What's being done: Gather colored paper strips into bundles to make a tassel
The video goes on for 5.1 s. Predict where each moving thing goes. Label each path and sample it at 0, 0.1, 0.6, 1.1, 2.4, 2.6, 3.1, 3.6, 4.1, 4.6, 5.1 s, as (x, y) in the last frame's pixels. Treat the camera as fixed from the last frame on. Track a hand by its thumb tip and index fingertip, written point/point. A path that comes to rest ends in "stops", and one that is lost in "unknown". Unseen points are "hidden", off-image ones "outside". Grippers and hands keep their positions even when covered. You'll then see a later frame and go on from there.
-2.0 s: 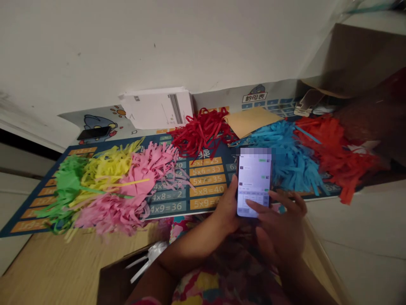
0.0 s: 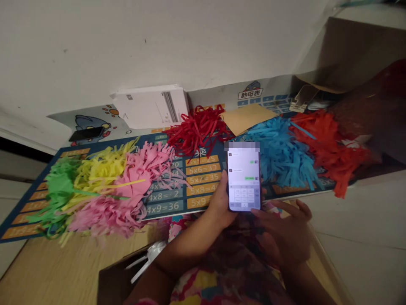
black smartphone: (244, 177) (244, 177) (244, 176) (245, 177) (244, 182) (243, 184) (239, 187) (268, 185) (305, 190) (299, 211) (272, 210)
left hand: (225, 169)/(253, 171) (225, 169)/(253, 171) (224, 168)/(253, 169) (227, 167)/(254, 171) (226, 172)/(248, 173) (225, 174)/(246, 174) (222, 176)/(243, 178) (249, 171)/(273, 175) (285, 173)/(311, 181) (276, 189)/(307, 203) (255, 192)/(281, 201)
right hand: (261, 228)/(260, 229) (261, 227)/(260, 229) (261, 227)/(259, 228) (257, 221)/(259, 219) (261, 204)/(272, 194) (262, 196)/(270, 181) (249, 198)/(253, 180) (278, 199)/(279, 181) (320, 206)/(320, 188) (325, 235)/(319, 210) (301, 244)/(277, 252)

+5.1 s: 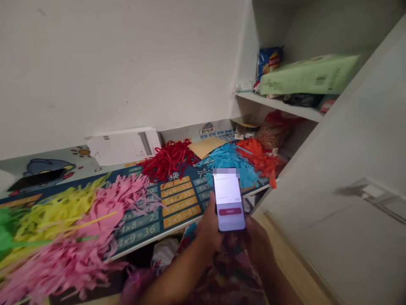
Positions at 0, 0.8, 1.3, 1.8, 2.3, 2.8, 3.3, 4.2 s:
black smartphone: (228, 201) (236, 192) (237, 196) (237, 193) (238, 194) (238, 197) (237, 197) (229, 184)
left hand: (215, 191)/(233, 193) (222, 177)/(234, 180) (222, 178)/(234, 183) unknown
right hand: (247, 216)/(238, 233) (231, 185)/(229, 167) (238, 185)/(237, 169) (230, 185)/(231, 166) (233, 184)/(233, 167) unknown

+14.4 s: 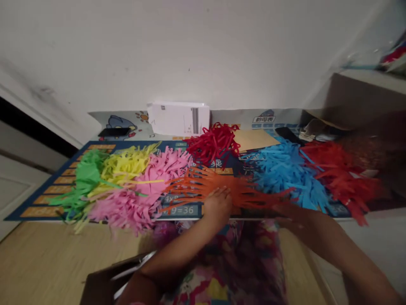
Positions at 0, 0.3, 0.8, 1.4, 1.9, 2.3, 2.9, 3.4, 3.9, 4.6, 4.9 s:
left hand: (227, 197)/(234, 195) (229, 199)/(233, 197) (217, 188)/(219, 190) (217, 185)/(215, 186) (222, 195)/(223, 194) (220, 190)/(219, 189) (216, 181)/(211, 187) (217, 183)/(219, 181) (222, 183)/(218, 185) (215, 182)/(211, 185) (215, 183)/(217, 184)

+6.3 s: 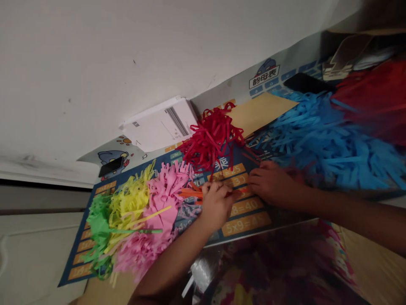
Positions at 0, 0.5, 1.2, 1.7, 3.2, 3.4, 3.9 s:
orange fringed paper sheet: (240, 192) (248, 218) (271, 270) (246, 244) (251, 229) stops
left hand: (232, 195)/(237, 193) (245, 221)/(248, 216) (267, 250)/(273, 249) (245, 221)/(251, 221) (255, 224)/(261, 225) (256, 225)/(262, 226) (265, 237)/(261, 224)
right hand: (253, 186)/(250, 188) (252, 214)/(255, 215) (272, 253)/(272, 240) (273, 175)/(268, 177) (263, 220)/(262, 218) (264, 220)/(266, 221) (264, 228)/(262, 225)

